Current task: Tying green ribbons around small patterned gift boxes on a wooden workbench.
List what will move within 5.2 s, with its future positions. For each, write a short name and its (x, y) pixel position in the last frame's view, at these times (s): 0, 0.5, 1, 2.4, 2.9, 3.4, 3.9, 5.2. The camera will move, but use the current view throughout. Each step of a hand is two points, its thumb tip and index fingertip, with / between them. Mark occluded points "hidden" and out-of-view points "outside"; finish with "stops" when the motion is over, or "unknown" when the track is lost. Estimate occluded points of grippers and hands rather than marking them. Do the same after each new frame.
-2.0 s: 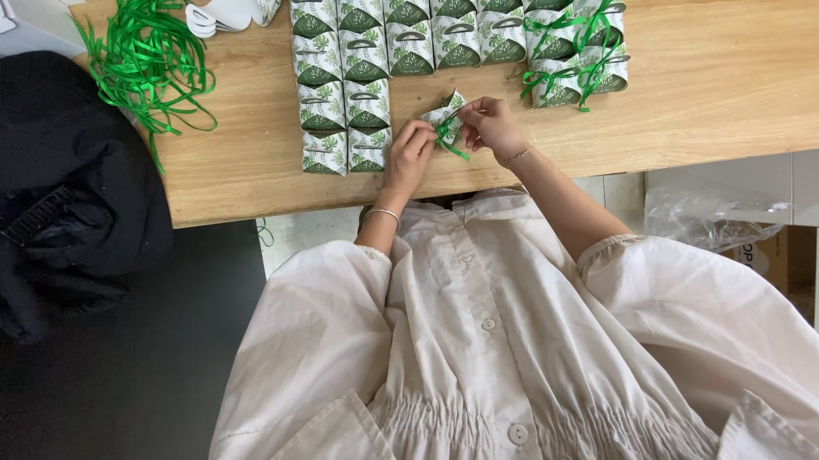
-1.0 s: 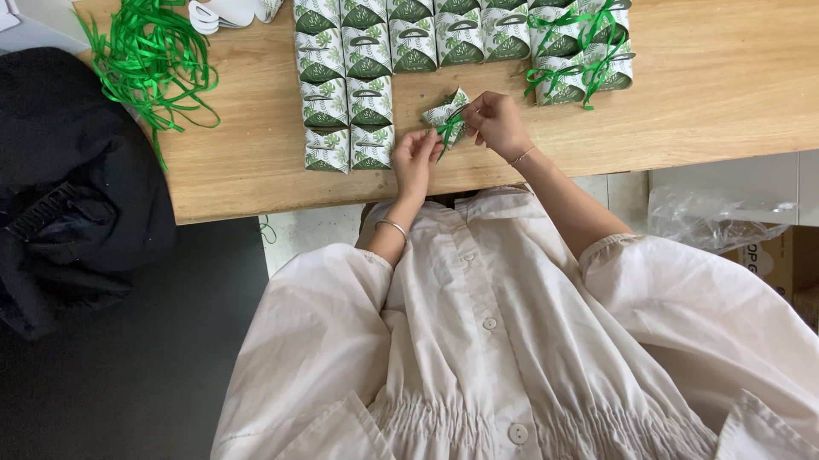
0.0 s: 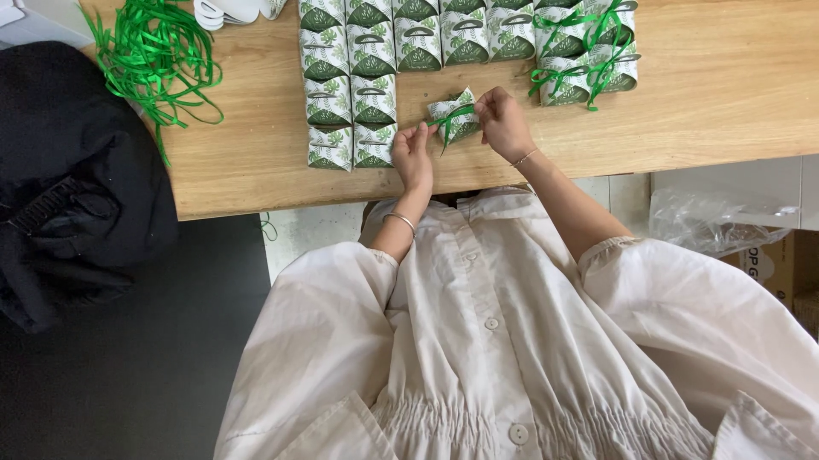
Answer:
left hand: (421, 124)/(421, 130) (426, 116)/(424, 118) (436, 114)/(419, 97) (430, 119)/(429, 109) (416, 109)/(412, 99) (412, 106)/(406, 97) (433, 115)/(420, 97) (436, 124)/(428, 108)
right hand: (476, 105)/(479, 108) (475, 110)/(477, 98) (465, 112)/(470, 106) (467, 118)/(470, 123) (474, 108)/(472, 119) (478, 109)/(477, 117) (483, 109)/(474, 95) (474, 115)/(476, 109)

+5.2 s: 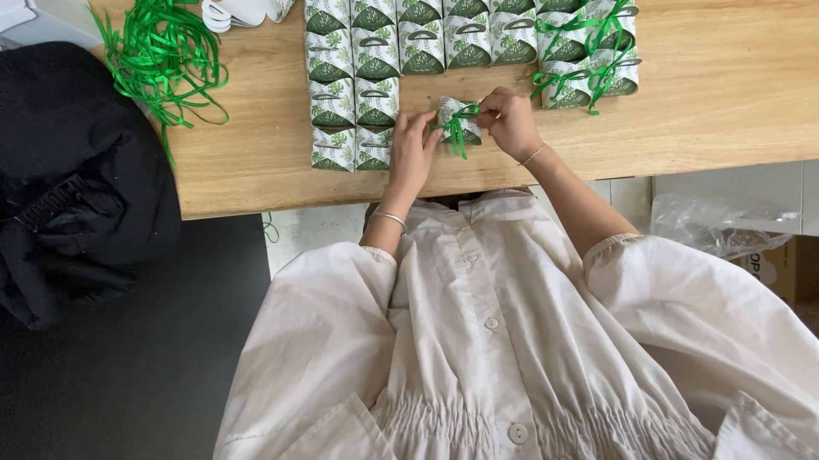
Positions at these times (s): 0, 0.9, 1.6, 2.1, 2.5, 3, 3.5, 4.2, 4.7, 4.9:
leaf-patterned gift box: (458, 121) (470, 130) (465, 122) (462, 120) (464, 122) (468, 121) (468, 120) (475, 116) (472, 122) (475, 124)
left hand: (439, 129)/(431, 113) (447, 114)/(438, 112) (437, 108)/(437, 101) (437, 91)/(439, 97) (439, 97)/(442, 102) (448, 125)/(445, 121) (442, 118)/(446, 120) (444, 120)/(448, 120) (451, 140)/(446, 136) (453, 147)/(444, 141)
right hand: (477, 120)/(479, 114) (491, 128)/(495, 126) (487, 117)/(481, 106) (475, 119)/(470, 117) (473, 115)/(475, 107) (481, 117)/(487, 114) (484, 122)/(492, 119) (459, 144)/(451, 132) (480, 148)/(477, 141) (496, 139)/(493, 135)

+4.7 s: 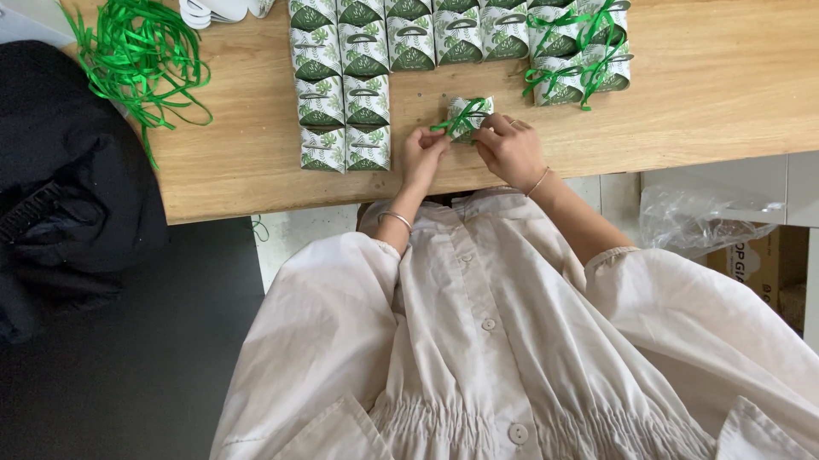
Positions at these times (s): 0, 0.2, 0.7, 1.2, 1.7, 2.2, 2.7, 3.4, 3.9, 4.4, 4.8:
leaf-patterned gift box: (470, 119) (472, 121) (471, 122) (470, 122) (466, 122) (463, 120) (469, 122) (506, 125) (599, 129) (583, 132) (588, 113)
green satin ribbon: (462, 119) (465, 121) (467, 121) (466, 119) (455, 126) (452, 124) (464, 119) (510, 114) (601, 121) (584, 126) (588, 108)
left hand: (448, 138)/(442, 133) (450, 144)/(440, 138) (451, 149)/(430, 131) (439, 135)/(434, 132) (441, 130)/(441, 121) (434, 135)/(438, 120) (446, 139)/(439, 126) (430, 168)/(433, 163) (429, 184)/(433, 186) (422, 186)/(427, 187) (393, 176)/(388, 158)
right hand: (478, 145)/(475, 138) (494, 137)/(491, 132) (518, 125)/(506, 105) (487, 122)/(482, 102) (462, 131)/(453, 116) (463, 123)/(455, 112) (482, 126)/(481, 97) (538, 107)/(537, 106) (635, 120)/(631, 113) (613, 130)/(611, 112) (545, 157)/(532, 144)

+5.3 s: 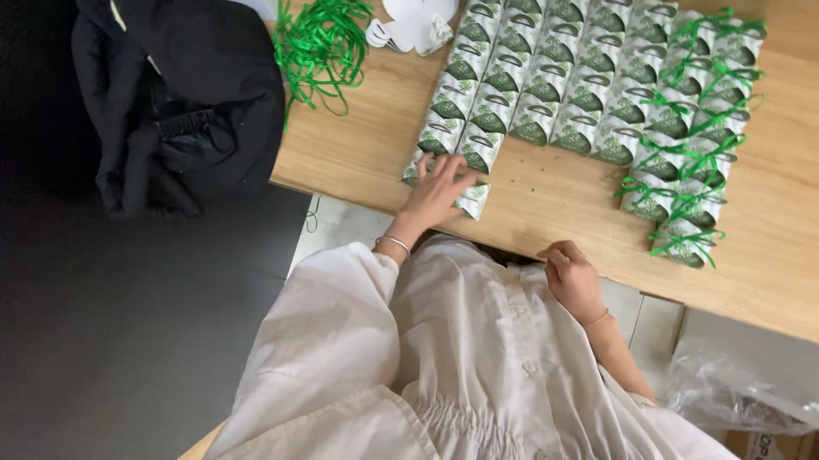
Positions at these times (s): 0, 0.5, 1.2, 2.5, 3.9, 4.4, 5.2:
leaf-patterned gift box: (468, 198) (520, 189) (527, 193) (527, 193) (528, 206) stops
green satin ribbon: hidden hidden hidden (556, 277) (529, 235) (523, 241) (528, 212)
left hand: (459, 213)/(472, 183) (510, 199)/(525, 167) (337, 127)/(319, 105) (552, 278)/(544, 263) (537, 185)/(536, 180) (531, 194)/(527, 189) (546, 162)/(533, 159)
right hand: (548, 265)/(540, 258) (536, 259)/(527, 254) (540, 268)/(533, 263) (549, 260)/(537, 251) (535, 227)/(528, 224) (534, 213)/(530, 213) (530, 211)/(521, 213)

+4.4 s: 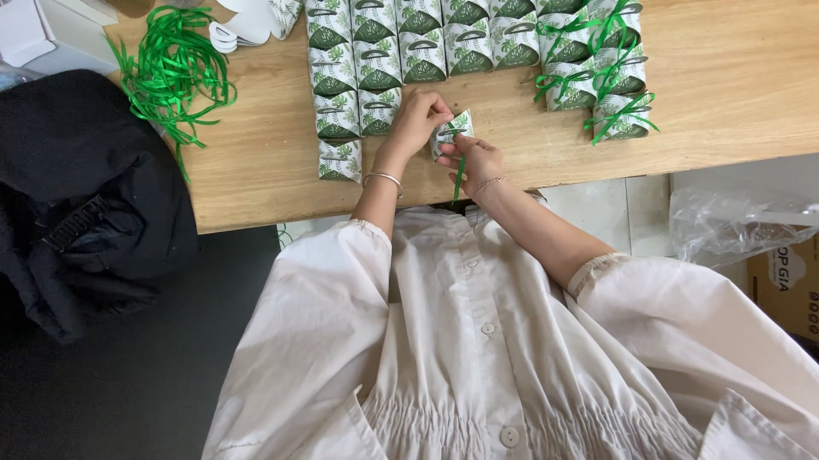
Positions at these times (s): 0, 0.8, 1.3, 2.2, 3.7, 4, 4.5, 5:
green satin ribbon: (459, 169) (452, 139) (452, 117) (459, 162) (447, 157) (445, 146) (446, 147) (457, 152)
left hand: (450, 119)/(445, 116) (449, 81)/(436, 82) (451, 3)/outside (446, 130)/(453, 148) (444, 145)/(448, 145) (445, 151)/(444, 146) (444, 150)/(443, 148) (449, 146)/(459, 156)
right hand: (460, 137)/(457, 139) (455, 137)/(449, 142) (463, 152)/(453, 151) (463, 146)/(449, 153) (461, 158)/(453, 154) (460, 140)/(456, 139) (457, 141)/(456, 140) (465, 148)/(461, 139)

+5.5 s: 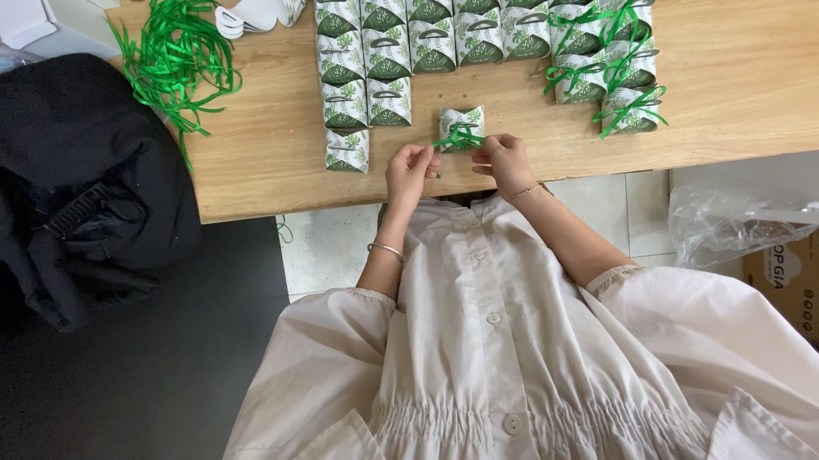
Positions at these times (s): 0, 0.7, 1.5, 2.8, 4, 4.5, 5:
leaf-patterned gift box: (461, 128) (455, 126) (458, 130) (450, 128) (449, 124) (447, 126) (444, 130)
green satin ribbon: (458, 139) (457, 125) (449, 132) (444, 133) (436, 135) (435, 141) (448, 140)
left hand: (431, 147)/(434, 152) (398, 142)/(410, 135) (410, 187)/(404, 180) (436, 135)/(437, 126) (434, 135)/(436, 116) (437, 133)/(435, 127) (437, 135)/(432, 132)
right hand: (486, 137)/(480, 143) (508, 123)/(508, 124) (499, 172)/(496, 168) (450, 134)/(453, 131) (441, 137)/(442, 127) (444, 130)/(447, 124) (442, 120)/(448, 118)

